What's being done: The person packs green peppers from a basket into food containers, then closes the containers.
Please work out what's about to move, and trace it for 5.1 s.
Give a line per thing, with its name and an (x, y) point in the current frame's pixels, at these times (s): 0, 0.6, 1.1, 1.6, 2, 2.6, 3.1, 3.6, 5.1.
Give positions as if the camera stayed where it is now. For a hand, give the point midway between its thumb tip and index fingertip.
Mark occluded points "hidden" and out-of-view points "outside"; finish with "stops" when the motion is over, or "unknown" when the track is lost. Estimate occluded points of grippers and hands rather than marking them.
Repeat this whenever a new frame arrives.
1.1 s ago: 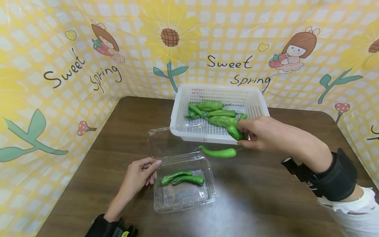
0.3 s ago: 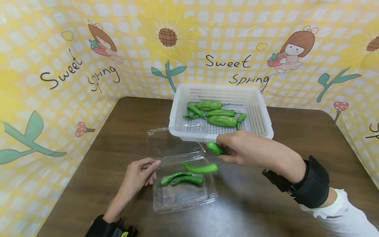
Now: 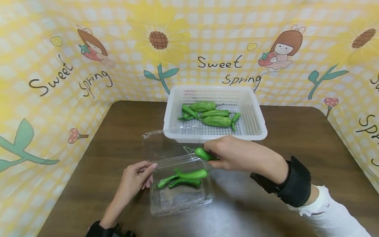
pair of green peppers, one curved: (198, 165) (188, 173) (183, 180) (181, 186) (178, 191) (178, 195) (178, 197) stops
right hand: (205, 161) (193, 170) (187, 177) (184, 183) (181, 187) (182, 194) (182, 196) (182, 196) (183, 167)

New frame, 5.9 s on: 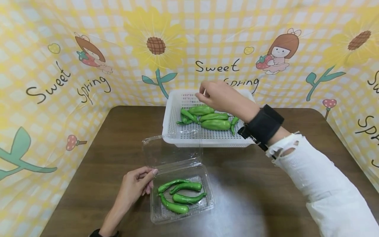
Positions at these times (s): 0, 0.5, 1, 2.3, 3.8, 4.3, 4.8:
right hand: (192, 96) (183, 101) (182, 109) (182, 119) (184, 121) (187, 121) (190, 121)

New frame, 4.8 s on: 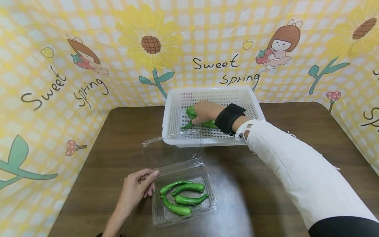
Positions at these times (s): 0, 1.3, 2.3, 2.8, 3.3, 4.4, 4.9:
pair of green peppers, light and dark: (192, 114) (200, 114) (210, 114) (214, 119) (214, 120) (221, 131) (215, 146)
right hand: (190, 120) (200, 120) (211, 121) (214, 125) (214, 127) (222, 138) (217, 152)

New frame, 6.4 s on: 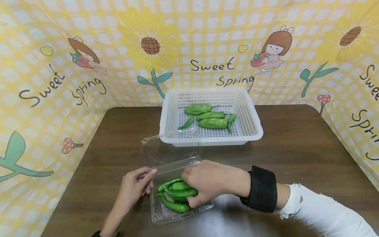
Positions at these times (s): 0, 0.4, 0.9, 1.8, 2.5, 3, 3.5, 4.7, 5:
pair of green peppers, light and dark: (181, 190) (177, 195) (174, 196) (174, 200) (175, 201) (175, 202) (177, 200) (180, 199) (180, 199)
right hand: (185, 191) (180, 195) (176, 196) (176, 200) (177, 200) (178, 200) (179, 200) (164, 180) (171, 145)

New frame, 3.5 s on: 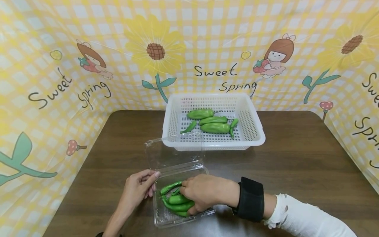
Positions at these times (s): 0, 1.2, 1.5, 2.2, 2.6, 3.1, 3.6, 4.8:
right hand: (181, 203) (167, 183) (174, 148) (187, 106) (185, 116) (183, 127) (184, 127) (182, 122)

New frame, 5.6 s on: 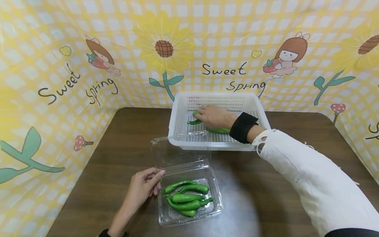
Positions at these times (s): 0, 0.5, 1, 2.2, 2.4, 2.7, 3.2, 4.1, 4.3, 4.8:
small dark green pepper: (196, 122) (206, 119) (215, 119) (229, 132) (228, 136) (224, 148) (211, 162) (188, 180) (185, 181) (181, 183)
right hand: (193, 119) (204, 117) (211, 118) (226, 134) (227, 137) (223, 148) (212, 164) (193, 179) (191, 180) (190, 181)

